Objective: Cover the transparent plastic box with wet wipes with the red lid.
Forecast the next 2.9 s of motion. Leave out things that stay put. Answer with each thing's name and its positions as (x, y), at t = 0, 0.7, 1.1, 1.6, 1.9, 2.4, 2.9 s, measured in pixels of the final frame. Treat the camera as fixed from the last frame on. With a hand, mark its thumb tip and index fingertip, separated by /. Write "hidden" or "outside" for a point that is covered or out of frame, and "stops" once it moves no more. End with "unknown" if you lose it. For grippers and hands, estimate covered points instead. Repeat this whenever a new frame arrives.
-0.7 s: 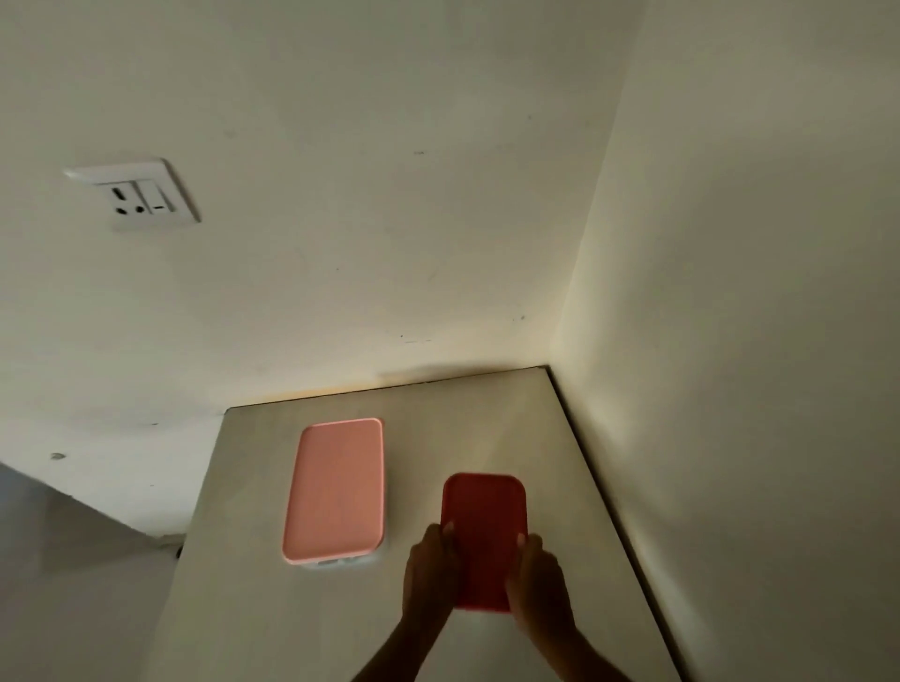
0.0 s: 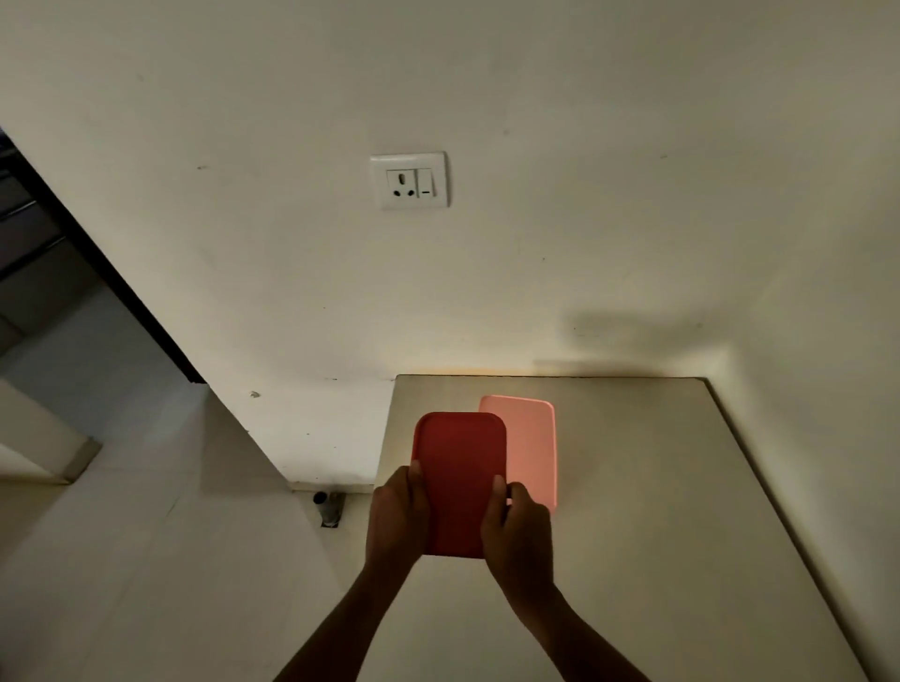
plastic box with red lid: (458, 482) (407, 392) (409, 379) stops
plastic box with pink lid: (523, 450) (523, 450) (523, 450) (523, 450) (503, 448) (478, 402) (477, 394)
left hand: (413, 462)/(423, 500) (388, 399)/(381, 388) (391, 389)/(381, 377) (516, 522)/(506, 481) (486, 512)/(494, 482) (467, 477)/(465, 443) (469, 436)/(475, 415)
right hand: (496, 484)/(492, 513) (431, 399)/(435, 405) (432, 379)/(437, 395) (539, 497)/(552, 477) (514, 522)/(520, 484) (501, 466)/(497, 427) (502, 459)/(496, 419)

